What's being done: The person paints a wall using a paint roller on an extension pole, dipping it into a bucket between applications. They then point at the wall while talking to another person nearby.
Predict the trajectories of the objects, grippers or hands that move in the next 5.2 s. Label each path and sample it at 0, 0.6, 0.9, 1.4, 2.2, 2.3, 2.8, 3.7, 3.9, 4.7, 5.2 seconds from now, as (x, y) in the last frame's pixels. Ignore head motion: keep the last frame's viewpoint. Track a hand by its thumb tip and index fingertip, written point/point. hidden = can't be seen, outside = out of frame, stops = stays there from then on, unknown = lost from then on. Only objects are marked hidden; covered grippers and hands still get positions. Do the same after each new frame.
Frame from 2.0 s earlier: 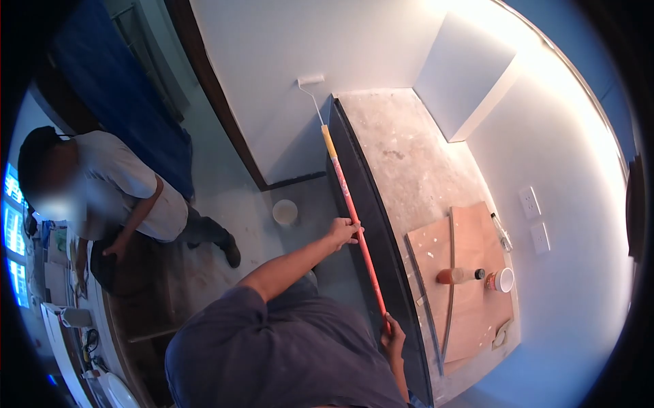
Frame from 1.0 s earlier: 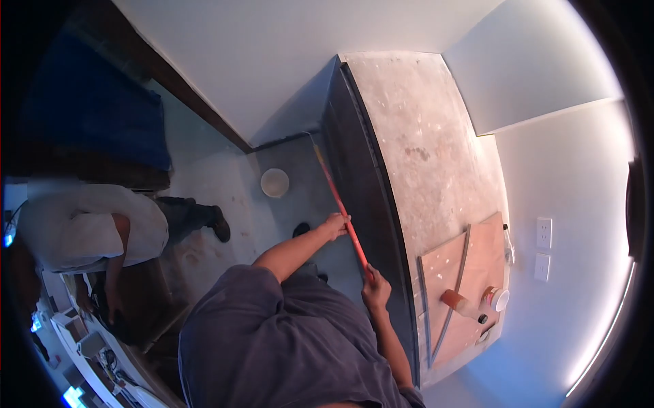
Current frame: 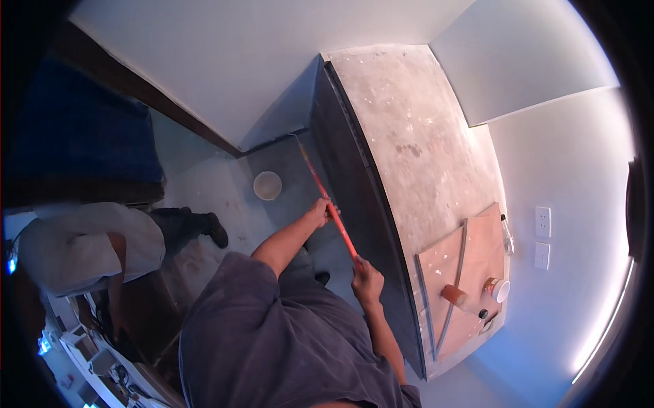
paint roller on red extension pole: (327, 201) (349, 254) (357, 268) (392, 291) hidden hidden hidden hidden (614, 119) hidden hidden
left hand: (330, 197)/(332, 202) (351, 247)/(354, 249) (363, 272)/(365, 272) (396, 306)/(398, 290) (286, 301)/(287, 275) (267, 295)/(268, 272) (225, 308)/(223, 294) (284, 340)/(288, 318) (294, 330)/(299, 313) (224, 315)/(224, 299) (227, 307)/(228, 295)
right hand: (357, 268)/(359, 258) (386, 352)/(392, 347) (387, 360)/(392, 358) (390, 362)/(398, 363) unknown

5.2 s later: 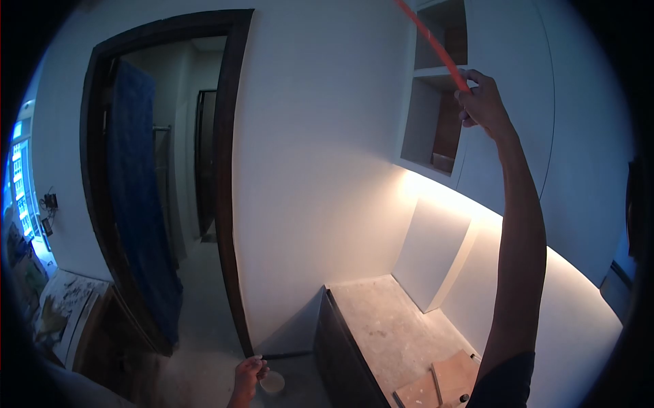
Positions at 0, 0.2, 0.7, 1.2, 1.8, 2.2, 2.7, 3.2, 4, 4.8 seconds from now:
paint roller on red extension pole: (424, 31) (432, 44) (400, 212) (359, 309) (336, 380) (329, 383) (315, 370) (310, 373) (317, 377) (320, 326)
left hand: (259, 362)/(261, 359) (273, 364)/(275, 361) (334, 342)/(338, 336) (365, 327)/(367, 332) (343, 381)/(343, 384) (333, 385)/(334, 389) (320, 379)/(321, 381) (310, 375)/(312, 378) (319, 377)/(322, 381) (322, 330)/(325, 332)
right hand: (460, 94)/(464, 75) (466, 119)/(469, 100) (418, 340)/(425, 320) outside outside outside (343, 406)/(343, 397) outside/(335, 405) outside outside

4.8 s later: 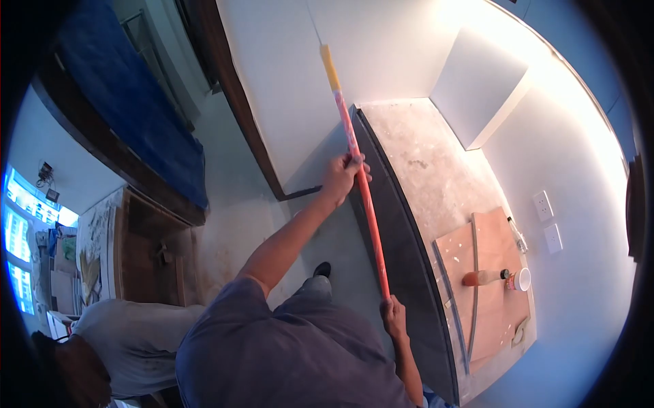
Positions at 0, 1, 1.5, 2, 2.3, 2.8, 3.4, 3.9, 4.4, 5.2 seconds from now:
paint roller on red extension pole: (356, 153) (345, 231) (347, 221) (360, 225) (367, 209) (377, 137) outside hidden hidden (365, 140)
left hand: (359, 158)/(364, 161) (352, 233)/(352, 237) (355, 229)/(355, 235) (359, 219)/(362, 224) (371, 212)/(374, 216) (380, 145)/(383, 145) (333, 183)/(336, 176) (274, 206)/(277, 200) (287, 213)/(291, 205) (372, 174)/(381, 171)
right hand: (388, 301)/(385, 309) (375, 303)/(377, 313) (367, 261)/(370, 273) (402, 317)/(402, 326) (409, 328)/(406, 332) (405, 310)/(410, 301) (492, 200)/(505, 164) unknown

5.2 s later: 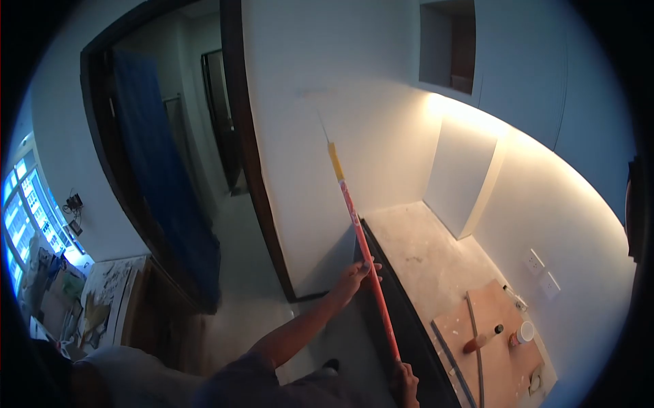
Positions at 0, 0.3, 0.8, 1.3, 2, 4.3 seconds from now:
paint roller on red extension pole: (362, 240) (361, 283) (359, 315) (357, 315) (344, 284) hidden
left hand: (367, 262)/(374, 261) (368, 297)/(372, 297) (367, 323)/(369, 327) (361, 318)/(363, 323) (363, 296)/(362, 296) unknown
right hand: (399, 372)/(400, 357) (397, 396)/(398, 384) (394, 399)/(396, 397) (389, 375)/(393, 376) (368, 296)/(368, 294) unknown

